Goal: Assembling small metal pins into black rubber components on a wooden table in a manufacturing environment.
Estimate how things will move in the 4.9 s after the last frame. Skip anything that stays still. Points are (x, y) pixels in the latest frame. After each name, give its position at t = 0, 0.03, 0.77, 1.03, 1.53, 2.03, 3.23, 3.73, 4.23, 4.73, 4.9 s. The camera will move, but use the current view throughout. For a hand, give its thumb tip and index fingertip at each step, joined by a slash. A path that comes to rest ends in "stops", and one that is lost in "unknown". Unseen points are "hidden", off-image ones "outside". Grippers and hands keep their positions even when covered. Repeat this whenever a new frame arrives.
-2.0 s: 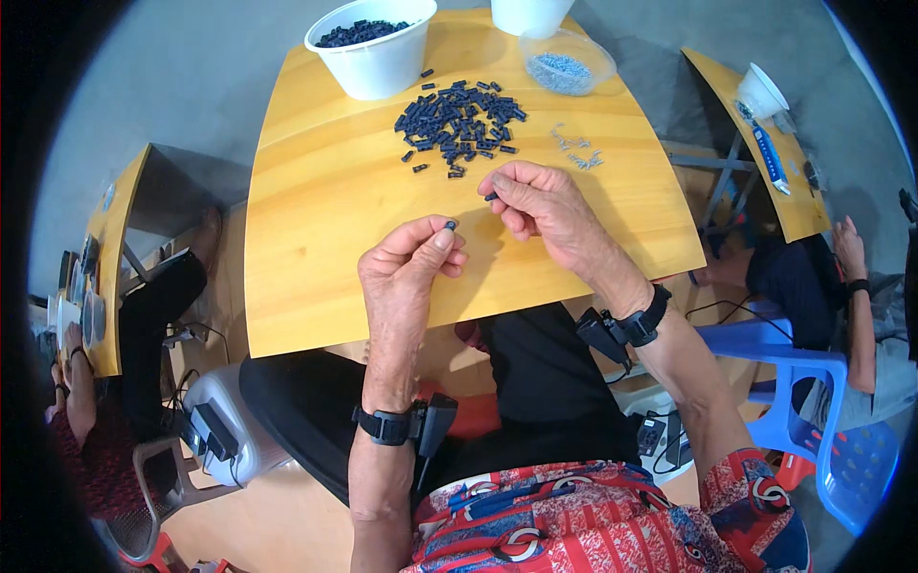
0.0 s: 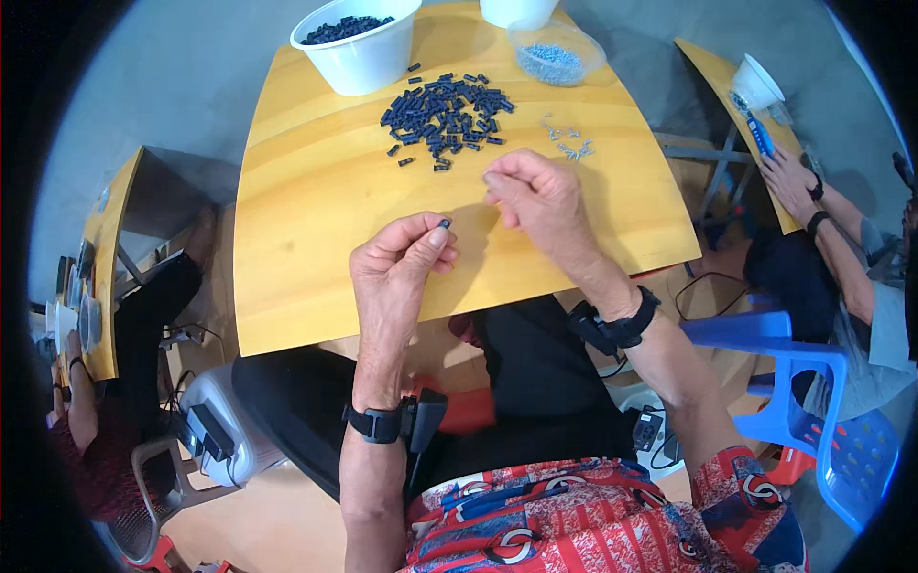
black rubber component: (445, 223) (445, 224) (435, 221) (428, 224) (425, 227) hidden hidden (403, 221) (399, 215) (395, 217) (388, 218)
black rubber component: hidden hidden (450, 204) (440, 210) (429, 219) (426, 227) hidden (400, 216) (395, 205) (395, 210) (385, 213)
left hand: (439, 233)/(442, 221) (438, 234)/(442, 222) (425, 234)/(430, 221) (416, 238)/(421, 223) (414, 241)/(421, 228) unknown
right hand: (491, 181)/(488, 188) (499, 175)/(497, 182) (454, 199)/(453, 214) (444, 196)/(440, 212) (429, 199)/(435, 217) (424, 210)/(434, 220) (404, 214)/(424, 217) (385, 209)/(398, 211) (394, 187)/(410, 182) (387, 196)/(402, 197) (382, 199)/(397, 196)

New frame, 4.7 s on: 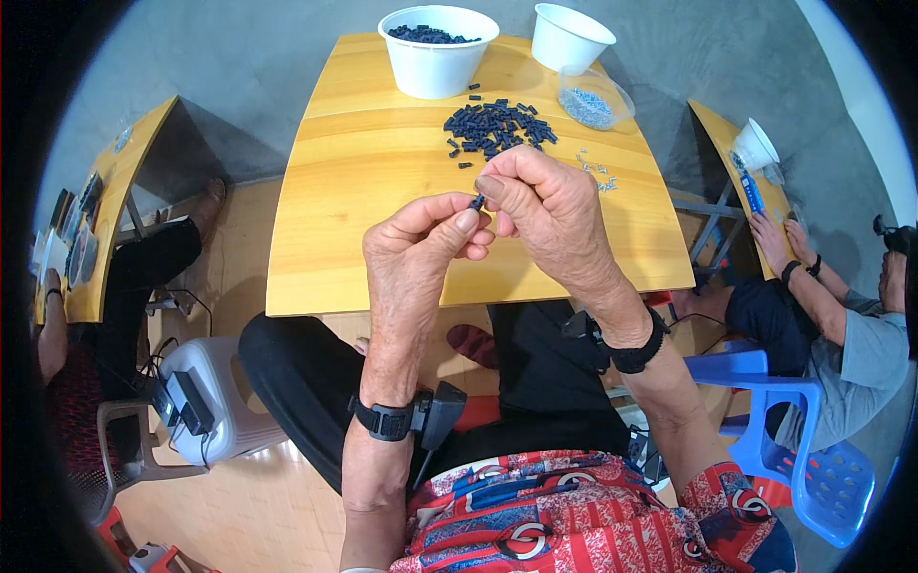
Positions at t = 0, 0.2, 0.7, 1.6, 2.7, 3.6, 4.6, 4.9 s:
black rubber component: (476, 205) (472, 204) (467, 202) (456, 196) (452, 195) hidden (459, 192) (461, 193)
black rubber component: (482, 198) (478, 197) hidden hidden hidden hidden hidden (464, 185)
left hand: (465, 216)/(469, 201) (464, 216)/(469, 202) (456, 214)/(461, 199) (447, 209)/(449, 196) (446, 205)/(448, 194) (444, 208)/(449, 196) (453, 203)/(458, 190) (455, 204)/(459, 189)
right hand: (481, 184)/(488, 190) (482, 184)/(489, 187) (473, 184)/(484, 183) (457, 176)/(470, 182) (455, 180)/(471, 182) (449, 188)/(467, 196) (483, 195)/(479, 180) (483, 202)/(480, 181)

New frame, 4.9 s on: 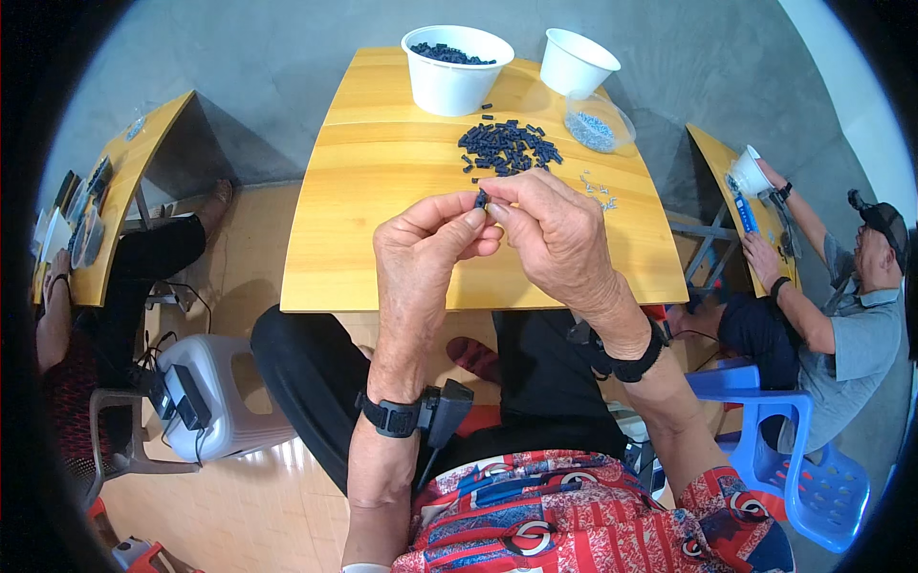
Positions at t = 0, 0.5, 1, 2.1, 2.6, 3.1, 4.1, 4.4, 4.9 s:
black rubber component: (480, 202) (485, 213) hidden (528, 239) (527, 252) (530, 255) (598, 255) (617, 255) hidden
left hand: (474, 212)/(478, 199) (480, 221)/(486, 213) (495, 232)/(500, 226) (523, 248)/(525, 243) (529, 257)/(530, 257) (528, 260)/(535, 268) (536, 270)/(543, 278) (559, 275)/(560, 276) (536, 264)/(536, 258)
right hand: (501, 211)/(500, 192) (507, 231)/(503, 208) (515, 251)/(516, 228) (545, 247)/(535, 233) (532, 269)/(543, 252) (536, 270)/(554, 263) (551, 281)/(559, 275) (619, 265)/(615, 243) (681, 267)/(685, 253)

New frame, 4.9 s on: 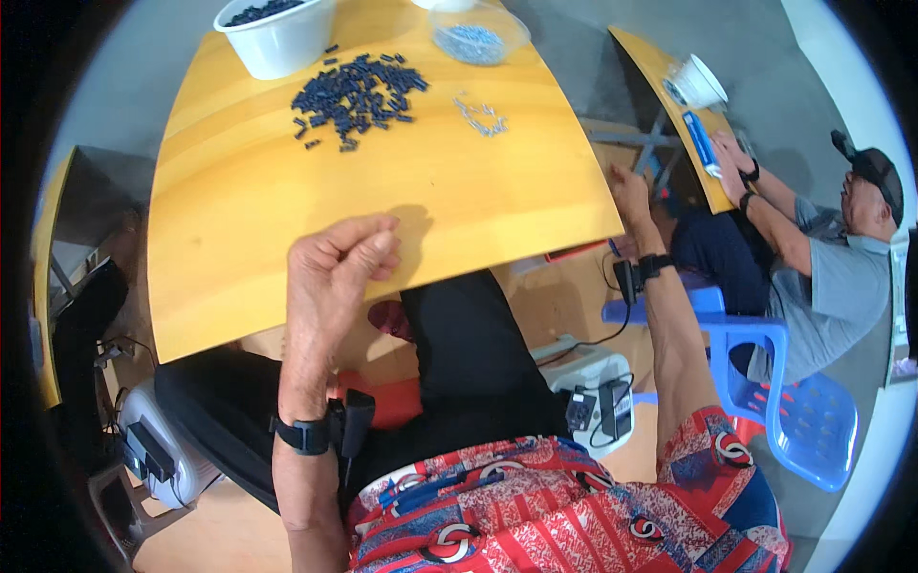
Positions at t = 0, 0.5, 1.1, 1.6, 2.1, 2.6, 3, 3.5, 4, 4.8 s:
black rubber component: hidden hidden (401, 136) (348, 212) (355, 224) (335, 214) (342, 214) (346, 216) (357, 221) (319, 212)
black rubber component: hidden hidden hidden hidden hidden hidden (352, 128) (301, 155) stops
left hand: (383, 237)/(389, 225) (376, 246)/(383, 233) (374, 238)/(379, 227) (352, 220)/(352, 206) (359, 234)/(361, 218) (334, 228)/(339, 211) (341, 229)/(342, 212) (342, 232)/(344, 216) (356, 235)/(355, 221) (314, 227)/(316, 216)
right hand: (609, 183)/(611, 166) (464, 121)/(452, 108) (408, 138)/(414, 130) (369, 217)/(360, 194) (375, 235)/(358, 214) (369, 160)/(365, 147) (377, 128)/(382, 121) (408, 124)/(409, 119) (463, 109)/(470, 112) (361, 202)/(347, 206)

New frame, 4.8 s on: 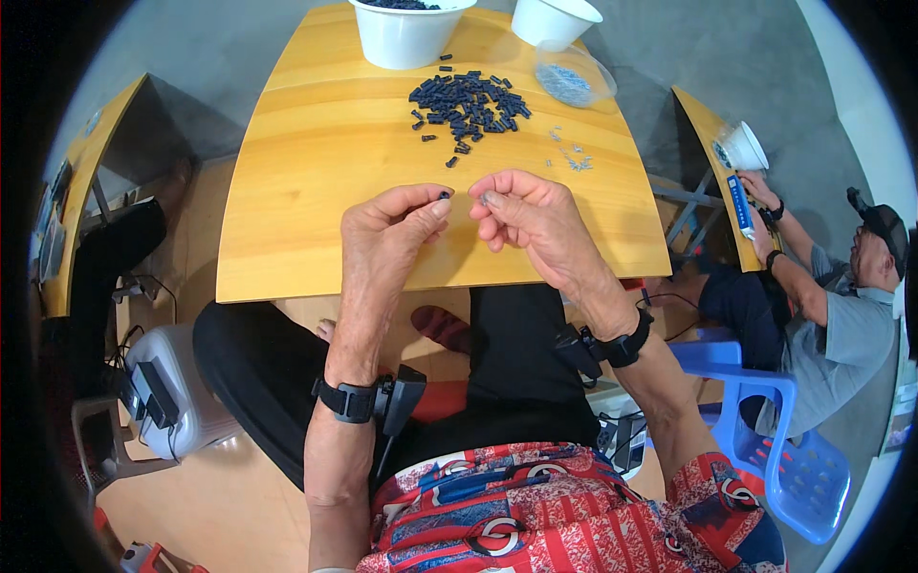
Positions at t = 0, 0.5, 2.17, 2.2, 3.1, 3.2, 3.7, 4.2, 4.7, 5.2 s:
black rubber component: (445, 195) (463, 211) (468, 207) (468, 207) (450, 200) (451, 200) (457, 201) (458, 213) (434, 194) (424, 189)
small metal pin: (478, 199) (470, 206) (472, 204) (472, 204) (455, 202) (458, 198) (461, 196) hidden hidden hidden
left hand: (439, 206)/(440, 198) (457, 224)/(458, 209) (462, 216)/(463, 209) (463, 216)/(464, 209) (442, 211)/(447, 204) (446, 210)/(451, 204) (453, 212)/(456, 200) (458, 221)/(461, 214) (432, 205)/(432, 199) (418, 201)/(421, 194)
right hand: (490, 196)/(473, 197) (480, 203)/(468, 181) (497, 211)/(490, 204) (496, 212)/(488, 204) (469, 221)/(464, 207) (471, 210)/(467, 198) (469, 194)/(461, 191) (466, 210)/(463, 213) (473, 145)/(472, 145) (447, 142)/(454, 138)

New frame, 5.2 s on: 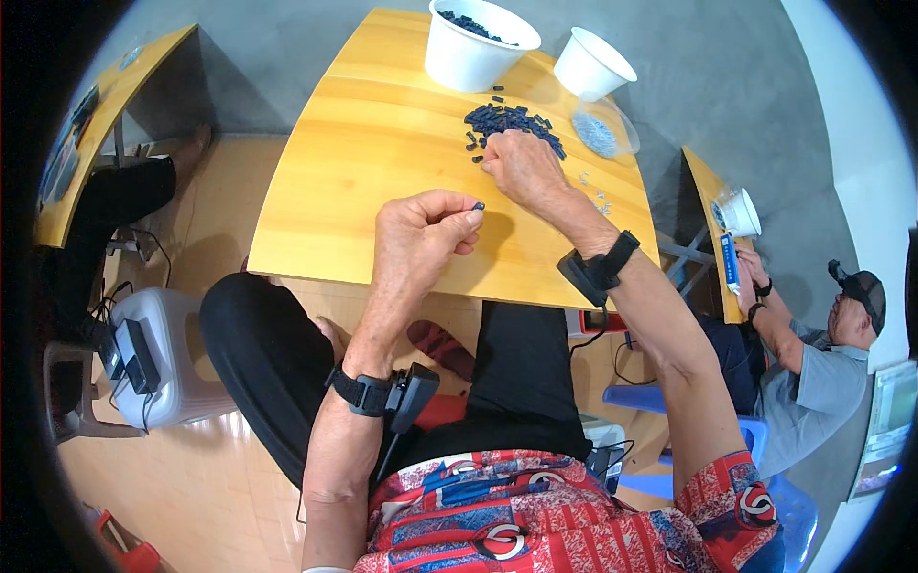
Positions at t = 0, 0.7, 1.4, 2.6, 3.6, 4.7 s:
black rubber component: (479, 206) (515, 217) (521, 222) (527, 227) (525, 233) (535, 238)
black rubber component: (506, 182) (532, 210) (526, 210) (529, 222) hidden hidden
left hand: (473, 215)/(474, 210) (509, 226)/(513, 221) (517, 229)/(519, 223) (524, 234)/(529, 229) (514, 235)/(520, 232) (530, 245)/(537, 250)
right hand: (490, 168)/(496, 166) (542, 207)/(526, 202) (536, 209)/(523, 201) (535, 229)/(532, 223) (529, 253)/(536, 225) (545, 261)/(555, 230)

